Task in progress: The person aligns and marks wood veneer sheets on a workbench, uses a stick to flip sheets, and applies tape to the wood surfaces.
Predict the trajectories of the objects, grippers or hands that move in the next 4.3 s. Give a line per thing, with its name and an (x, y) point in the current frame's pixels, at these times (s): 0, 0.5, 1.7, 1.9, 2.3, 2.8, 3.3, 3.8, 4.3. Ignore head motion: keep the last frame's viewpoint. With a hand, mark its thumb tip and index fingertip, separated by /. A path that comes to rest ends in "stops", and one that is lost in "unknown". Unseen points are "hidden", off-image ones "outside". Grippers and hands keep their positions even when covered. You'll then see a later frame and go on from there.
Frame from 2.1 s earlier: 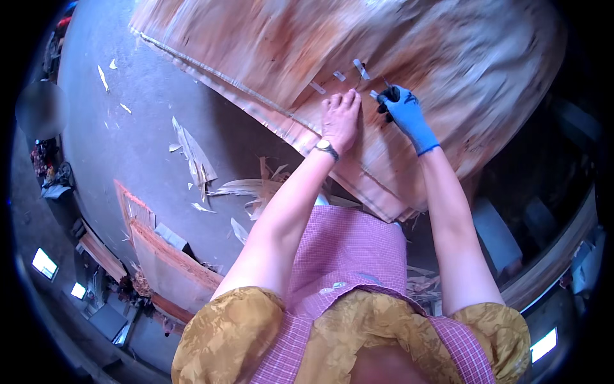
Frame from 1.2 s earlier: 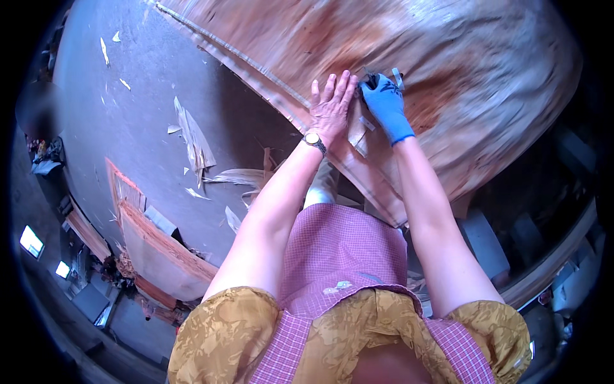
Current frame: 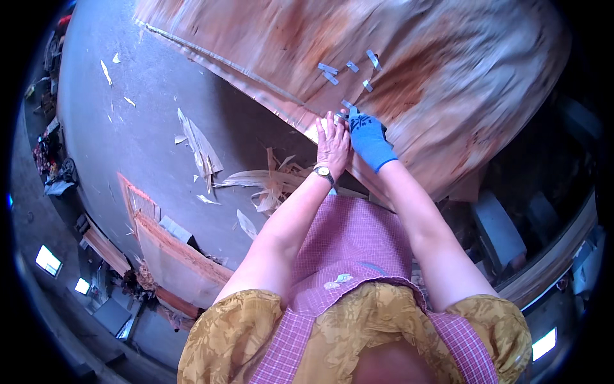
small utility knife: (345, 113) (313, 84) (428, 305) (448, 314) (489, 318) (498, 315) (507, 308) (498, 319) (495, 317)
long bamboo stick: hidden hidden hidden (511, 319) (511, 319) (511, 319) (511, 319) (511, 319) (534, 309)
left hand: (346, 141)/(345, 122) (350, 143)/(347, 123) (439, 285)/(447, 274) (454, 279)/(452, 272) (513, 295)/(523, 292) (498, 315)/(508, 313) (497, 313)/(506, 308) (498, 314)/(507, 308) (499, 319)/(508, 314)
right hand: (352, 120)/(355, 115) (311, 86)/(325, 73) (427, 306)/(427, 305) (446, 315)/(447, 314) (488, 318)/(489, 319) (496, 317)/(498, 316) (506, 309)/(507, 309) (495, 320)/(498, 321) (495, 318)/(497, 317)

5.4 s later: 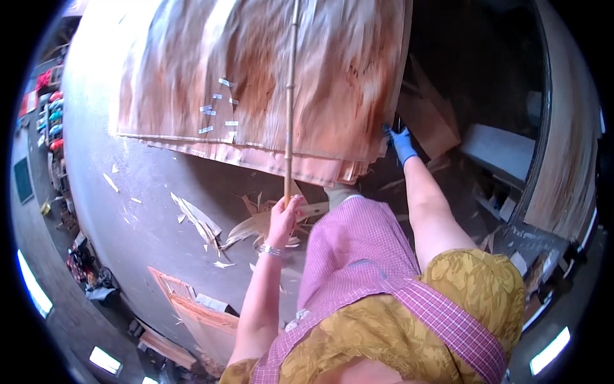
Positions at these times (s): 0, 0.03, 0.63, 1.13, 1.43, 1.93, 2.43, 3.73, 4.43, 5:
small utility knife: (399, 124) (400, 124) (395, 105) (388, 104) (385, 85) (264, 45) (182, 45) (404, 133) (473, 185) (496, 197)
long bamboo stick: (291, 96) (285, 98) (308, 68) (305, 67) (311, 68) (256, 34) hidden hidden hidden hidden
taped veneer sheet with banded edge: (264, 72) (264, 72) (232, 67) (226, 68) (230, 69) (194, 54) (186, 47) (175, 9) (359, 3) (421, 23)
left hand: (301, 195)/(304, 199) (293, 198)/(296, 202) (338, 137)/(336, 142) (338, 135)/(337, 145) (342, 144)/(338, 154) (265, 143)/(258, 137) (268, 157)/(267, 156) (153, 141)/(155, 145) (215, 105)/(216, 116) (265, 85)/(268, 86)
right hand: (387, 127)/(399, 123) (383, 126)/(393, 124) (378, 108)/(387, 112) (369, 99)/(388, 98) (365, 91)/(386, 91) (254, 54)/(269, 40) (172, 58)/(186, 35) (348, 136)/(376, 119) (453, 180)/(455, 180) (488, 186)/(489, 187)

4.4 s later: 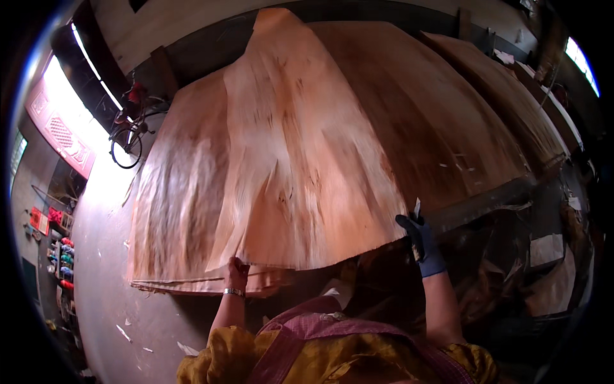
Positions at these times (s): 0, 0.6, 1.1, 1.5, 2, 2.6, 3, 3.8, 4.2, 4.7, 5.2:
small utility knife: (416, 211) (456, 210) (482, 206) (479, 219) (470, 208) (480, 205) (478, 206) (481, 210) (474, 216) (464, 224) hidden
long bamboo stick: hidden hidden hidden hidden hidden hidden hidden hidden (474, 231) (461, 216) (502, 216)
taped veneer sheet with banded edge: (302, 158) (339, 151) (398, 154) (398, 154) (380, 160) (393, 173) (399, 182) (404, 197) (394, 164) (401, 152) (426, 164)
left hand: (232, 256)/(234, 263) (265, 235)/(268, 235) (338, 244)/(342, 247) (345, 251)/(348, 253) (337, 247)/(338, 248) (344, 247)/(349, 250) (343, 248)/(348, 255) (343, 248)/(347, 254) (394, 235)/(381, 222) (400, 236)/(383, 219) (396, 238)/(379, 217)
right hand: (400, 218)/(405, 219) (444, 209)/(448, 210) (475, 206)/(476, 207) (475, 218)/(476, 221) (465, 206)/(467, 213) (473, 203)/(476, 209) (472, 207)/(478, 206) (476, 209)/(480, 211) (476, 241)/(479, 240) (459, 224)/(458, 229) (502, 225)/(505, 225)

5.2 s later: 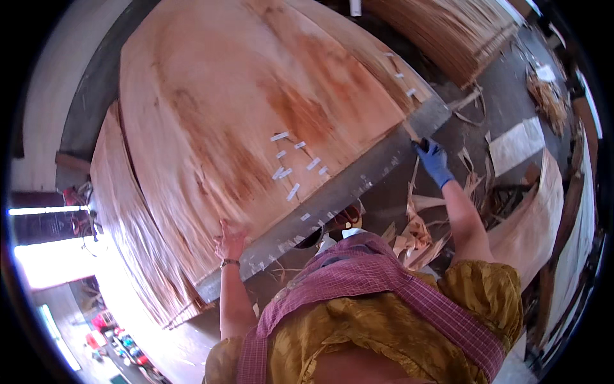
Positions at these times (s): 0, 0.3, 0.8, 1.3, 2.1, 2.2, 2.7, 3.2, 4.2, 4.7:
small utility knife: hidden hidden hidden hidden (330, 162) (335, 157) (365, 117) (398, 72) (517, 8) (503, 0)
long bamboo stick: (411, 132) (383, 64) (403, 125) (289, 128) (310, 149) (322, 149) hidden hidden hidden hidden
taped veneer sheet with banded edge: (254, 120) (261, 112) (245, 129) (222, 156) (273, 27) (294, 28) outside hidden hidden hidden
taped veneer sheet with dark crack: (393, 72) hidden hidden hidden (216, 113) (229, 98) (256, 71) (331, 49) outside outside
left hand: (248, 233)/(222, 219) (244, 234)/(221, 219) (203, 273)/(207, 273) (203, 267)/(210, 269) (303, 90)/(301, 86) (321, 78)/(316, 76) (366, 75)/(356, 67) (390, 137)/(385, 128) (434, 35)/(432, 37) (459, 20)/(460, 25)
right hand: (415, 145)/(422, 142) (438, 136)/(445, 133) (416, 154)/(423, 150) (352, 189)/(356, 194) (320, 161)/(326, 167) (325, 159)/(331, 167) (327, 151)/(324, 140) (391, 74)/(397, 84) (513, 5)/(516, 10) (502, 0)/(503, 4)

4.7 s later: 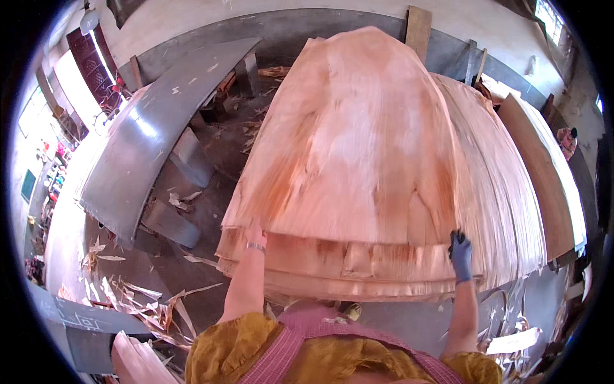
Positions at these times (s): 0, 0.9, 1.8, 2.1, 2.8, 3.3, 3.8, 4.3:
small utility knife: (459, 235) (443, 268) (438, 274) (436, 280) (432, 282) (427, 310) (452, 324) (460, 296)
long bamboo stick: hidden hidden hidden hidden hidden (429, 296) (455, 301) hidden
taped veneer sheet with dark crack: (350, 149) (355, 168) (343, 211) (342, 220) (338, 237) (354, 208) stops
left hand: (255, 216)/(258, 222) (263, 244)/(265, 248) (254, 252)/(255, 257) (255, 254)/(256, 261) (250, 254)/(250, 260) (308, 261)/(299, 250) (338, 267)/(334, 251) (444, 277)/(439, 282)
right hand: (454, 234)/(452, 242) (440, 264)/(445, 260) (432, 273)/(437, 266) (429, 279)/(436, 273) (425, 282)/(432, 273) (421, 303)/(419, 311) (449, 317)/(448, 325) (459, 299)/(459, 295)

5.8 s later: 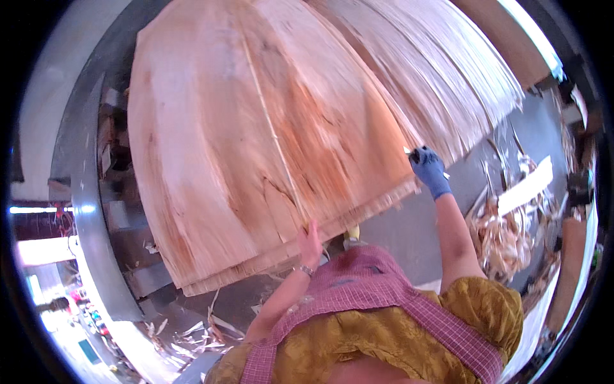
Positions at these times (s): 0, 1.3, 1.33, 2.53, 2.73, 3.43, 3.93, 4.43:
small utility knife: (411, 153) (261, 211) (274, 203) (352, 188) (350, 179) (365, 183) (364, 193) (361, 192)
long bamboo stick: (273, 134) (326, 226) (326, 227) hidden hidden hidden hidden hidden
taped veneer sheet with dark crack: (269, 134) (198, 152) (199, 153) (199, 154) (193, 155) (224, 190) (225, 197) (235, 210)
left hand: (313, 220)/(314, 229) (318, 215)/(323, 217) (316, 214)/(322, 216) (206, 254)/(211, 249) (205, 252)/(211, 246) (207, 259)/(212, 261) (212, 264)/(218, 264) (212, 263)/(216, 264)
right hand: (413, 157)/(416, 155) (263, 217)/(261, 196) (273, 210)/(273, 188) (342, 187)/(352, 188) (342, 178)/(352, 178) (354, 183)/(363, 184) (352, 192)/(364, 188) (350, 192)/(362, 190)

